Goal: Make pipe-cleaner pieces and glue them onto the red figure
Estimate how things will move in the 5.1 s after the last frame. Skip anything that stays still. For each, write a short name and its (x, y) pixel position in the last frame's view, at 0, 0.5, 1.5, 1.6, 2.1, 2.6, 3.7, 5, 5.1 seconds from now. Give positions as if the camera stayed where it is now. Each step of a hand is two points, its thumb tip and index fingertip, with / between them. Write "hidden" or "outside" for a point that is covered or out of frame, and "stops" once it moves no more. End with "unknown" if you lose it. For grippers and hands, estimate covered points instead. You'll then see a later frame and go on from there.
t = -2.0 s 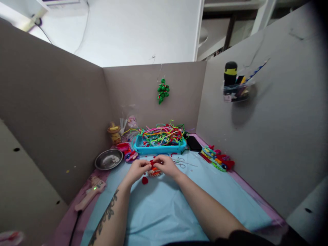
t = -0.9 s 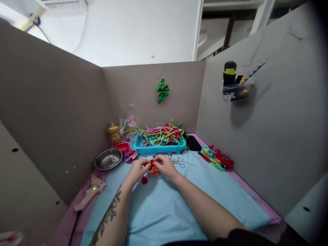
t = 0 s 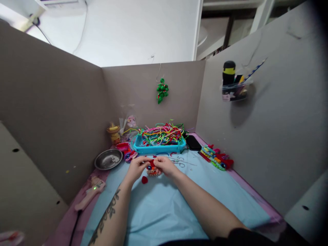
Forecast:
pink hot glue gun: (92, 191) (92, 191) (92, 191) (92, 191) (92, 191) (92, 191) (92, 191) (108, 143) (139, 135)
red pipe-cleaner petal piece: (152, 163) (151, 163) (152, 161) (153, 161) (151, 161) (152, 162) (150, 161) (148, 157) (148, 157)
left hand: (149, 163)/(152, 162) (150, 164)/(153, 162) (151, 160)/(151, 157) (153, 162)/(153, 159) (151, 160)/(151, 159) (152, 163)/(152, 162) (150, 161)/(150, 160) (148, 157)/(148, 157) unknown
right hand: (152, 162)/(155, 165) (151, 162)/(154, 166) (152, 162)/(153, 166) (154, 163)/(154, 166) (154, 161)/(152, 161) (154, 162)/(154, 164) (157, 150)/(156, 153) (103, 162)/(112, 152) (125, 152)/(131, 147)

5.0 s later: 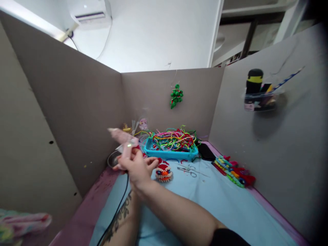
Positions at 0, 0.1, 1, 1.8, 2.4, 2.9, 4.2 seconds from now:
pink hot glue gun: (126, 143) (154, 139) (171, 173) (177, 160) (174, 163) stops
red pipe-cleaner petal piece: (159, 161) (160, 161) (164, 167) (157, 160) stops
right hand: (120, 161)/(128, 152) (141, 154)/(146, 150) (171, 173)/(169, 169) (170, 167)/(173, 163) (170, 166)/(169, 171) (166, 169)/(163, 162) (166, 169)/(162, 159)

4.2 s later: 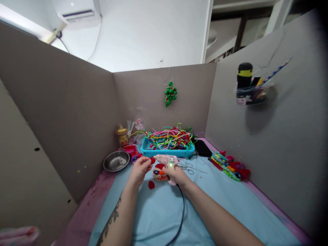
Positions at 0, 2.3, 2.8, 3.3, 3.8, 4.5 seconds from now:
pink hot glue gun: (169, 163) (97, 192) (101, 194) stops
red pipe-cleaner petal piece: (153, 161) (154, 160) (163, 169) (165, 172) (165, 172) (164, 168)
left hand: (152, 161)/(150, 161) (153, 160)/(151, 158) (161, 169)/(160, 168) (163, 171)/(162, 170) (164, 171)/(163, 170) (161, 168)/(163, 169)
right hand: (162, 169)/(158, 159) (99, 217)/(99, 208) (169, 174)/(168, 168) (170, 174)/(167, 170) (170, 174)/(167, 172) (171, 170)/(168, 168)

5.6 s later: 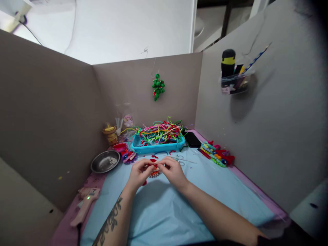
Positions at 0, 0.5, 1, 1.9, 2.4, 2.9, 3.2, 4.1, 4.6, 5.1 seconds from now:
red pipe-cleaner petal piece: (155, 165) (155, 165) (156, 166) (156, 165) (154, 163) (155, 165) (154, 164) (136, 183) stops
left hand: (154, 166)/(154, 166) (153, 166)/(154, 167) (154, 167)/(155, 167) (155, 167)/(155, 166) (153, 163)/(151, 163) (155, 164)/(154, 165) (152, 165)/(153, 162) (134, 177)/(135, 177) (137, 181)/(138, 183) (137, 182)/(137, 184)
right hand: (159, 165)/(156, 166) (158, 165)/(157, 167) (157, 166)/(158, 168) (158, 165)/(160, 168) (160, 166)/(157, 161) (160, 166)/(157, 164) (162, 165)/(160, 161) (163, 171)/(156, 169) (161, 172)/(155, 172) (161, 172)/(155, 172)

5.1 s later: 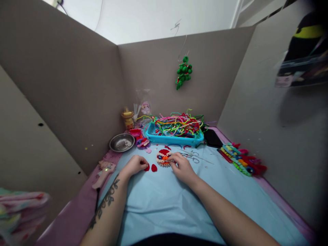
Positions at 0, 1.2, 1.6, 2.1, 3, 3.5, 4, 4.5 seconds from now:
red pipe-cleaner petal piece: (147, 167) (147, 168) (147, 167) (144, 159) (162, 162) stops
left hand: (148, 166)/(148, 168) (148, 167)/(148, 169) (145, 167)/(149, 164) (143, 159)/(143, 157) (160, 163)/(157, 162) (161, 164)/(158, 163) (161, 164)/(158, 163) (161, 163)/(162, 159)

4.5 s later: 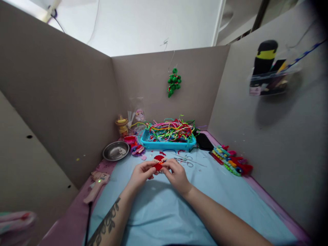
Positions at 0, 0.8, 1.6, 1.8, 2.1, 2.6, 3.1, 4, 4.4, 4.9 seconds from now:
red pipe-cleaner petal piece: (158, 167) (157, 166) (140, 148) (127, 141) (112, 133) (126, 146) (126, 149) (133, 148) (147, 156) (152, 160)
left hand: (156, 169)/(157, 165) (155, 168)/(154, 164) (138, 158)/(139, 152) (160, 174)/(165, 168) (113, 134)/(110, 132) (127, 148)/(126, 145) (129, 149)/(128, 146) (135, 150)/(133, 146) (146, 159)/(145, 154) (151, 161)/(152, 156)
right hand: (164, 168)/(161, 167) (163, 169)/(161, 166) (180, 153)/(179, 152) (181, 153)/(179, 152) (153, 183)/(151, 177) (133, 193)/(139, 174) (133, 195)/(139, 177) (145, 173)/(140, 165) (158, 159)/(154, 158) (158, 161)/(155, 161)

